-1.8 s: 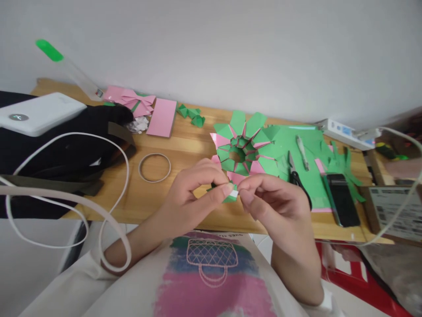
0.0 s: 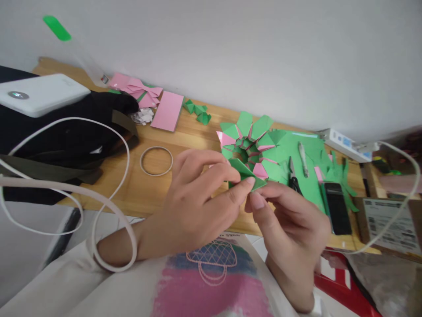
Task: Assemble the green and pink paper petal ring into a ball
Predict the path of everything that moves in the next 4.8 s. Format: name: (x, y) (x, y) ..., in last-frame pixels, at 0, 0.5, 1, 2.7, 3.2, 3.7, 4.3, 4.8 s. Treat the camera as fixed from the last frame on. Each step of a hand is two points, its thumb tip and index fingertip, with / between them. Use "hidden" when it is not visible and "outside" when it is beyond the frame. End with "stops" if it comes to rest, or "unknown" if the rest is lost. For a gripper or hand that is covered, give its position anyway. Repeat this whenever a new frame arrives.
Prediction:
left hand: (241, 193)/(257, 190) (240, 198)/(256, 193) (237, 200)/(254, 191) (239, 204)/(256, 193) (241, 203)/(255, 193) (238, 199)/(254, 192) (235, 202)/(254, 199) (235, 200)/(256, 204)

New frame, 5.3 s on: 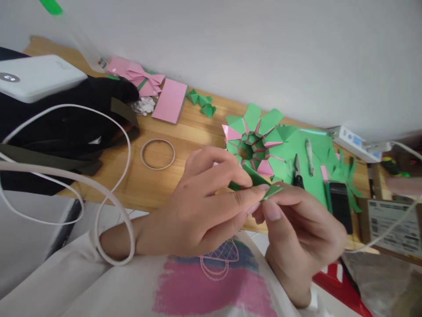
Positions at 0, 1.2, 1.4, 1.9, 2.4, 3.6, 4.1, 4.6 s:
folded green paper petal: (260, 183) (194, 160) (186, 163) (169, 161) (201, 162) (275, 180) (282, 188) (281, 193)
left hand: (246, 204)/(265, 198) (189, 149)/(195, 162) (179, 155)/(187, 168) (162, 152)/(174, 164) (193, 143)/(203, 165) (280, 174)/(281, 187) (284, 178)/(285, 193) (283, 180)/(287, 193)
right hand: (262, 201)/(260, 212) (218, 142)/(233, 166) (126, 77)/(140, 83) (124, 88)/(135, 90) (227, 124)/(224, 145) (288, 178)/(280, 162) (296, 196)/(320, 136) (334, 169)/(332, 163)

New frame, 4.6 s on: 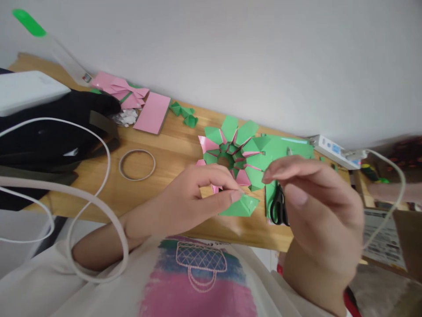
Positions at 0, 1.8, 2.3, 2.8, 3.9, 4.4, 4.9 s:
green and pink paper petal ring: (233, 157) (233, 157) (233, 157) (233, 157) (208, 160) (188, 162) (199, 166)
folded green paper petal: (239, 206) (239, 213) (236, 212) (208, 200) (163, 187) (146, 178) (152, 165)
left hand: (240, 192)/(245, 205) (237, 199)/(239, 211) (235, 195)/(230, 212) (213, 187)/(210, 203) (159, 186)/(164, 178) (142, 177)/(141, 169) (149, 165)/(148, 157)
right hand: (281, 182)/(277, 176) (265, 206)/(251, 204) (261, 216)/(248, 224) (237, 228)/(226, 234) (197, 184)/(203, 173) (203, 199)/(184, 188) (185, 186)/(189, 171)

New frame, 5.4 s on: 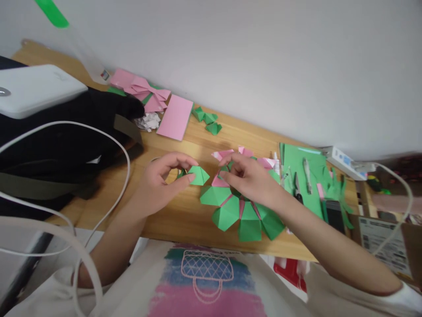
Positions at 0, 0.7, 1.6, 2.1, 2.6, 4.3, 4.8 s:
folded green paper petal: (197, 175) (195, 177) (198, 179) (206, 179) (212, 178) (217, 180) (222, 183)
left hand: (195, 174)/(196, 167) (191, 175)/(194, 168) (195, 176)/(199, 171) (203, 177)/(206, 170) (207, 177)/(216, 169) (223, 179)/(225, 185) (225, 183)/(219, 188)
right hand: (221, 174)/(218, 170) (228, 178)/(221, 177) (227, 181)/(231, 188) (229, 182)/(228, 188) (234, 186)/(228, 188) (229, 192)/(232, 197) (229, 192)/(233, 197)

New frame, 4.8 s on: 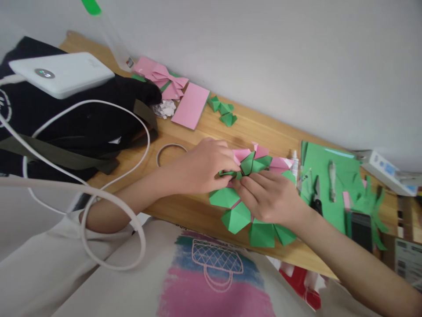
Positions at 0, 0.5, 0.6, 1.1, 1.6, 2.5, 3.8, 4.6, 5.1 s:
green and pink paper petal ring: (255, 194) (254, 192) (253, 192) (255, 196) (255, 202) (257, 201) (260, 182) (268, 170) (280, 175)
folded green paper petal: (229, 174) (225, 170) (224, 170) (220, 172) (217, 177) hidden (281, 213) stops
right hand: (235, 184)/(240, 190) (236, 181)/(241, 188) (237, 178)/(242, 184) (230, 182)/(232, 180) (229, 187)/(240, 193) (266, 179)/(246, 176) (283, 228)/(267, 212) (303, 192)/(309, 189) (310, 228)/(311, 224)

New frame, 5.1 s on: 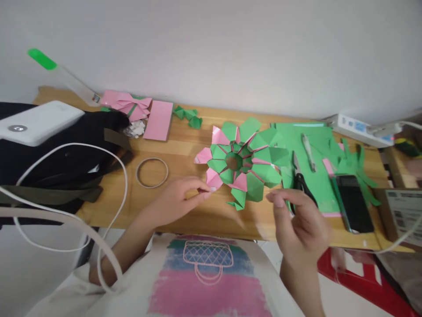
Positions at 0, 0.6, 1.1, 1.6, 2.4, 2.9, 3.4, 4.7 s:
left hand: (208, 192)/(211, 193) (224, 189)/(223, 191) (235, 184)/(228, 185) (230, 195)/(225, 200) (234, 184)/(234, 188) (227, 186)/(233, 188) (227, 185)/(235, 189) (225, 185)/(230, 189)
right hand: (276, 199)/(273, 196) (241, 200)/(236, 196) (246, 192)/(243, 189) (233, 195)/(231, 194) (234, 197)/(231, 190) (233, 196)/(226, 186) (234, 195)/(226, 187) (230, 195)/(223, 187)

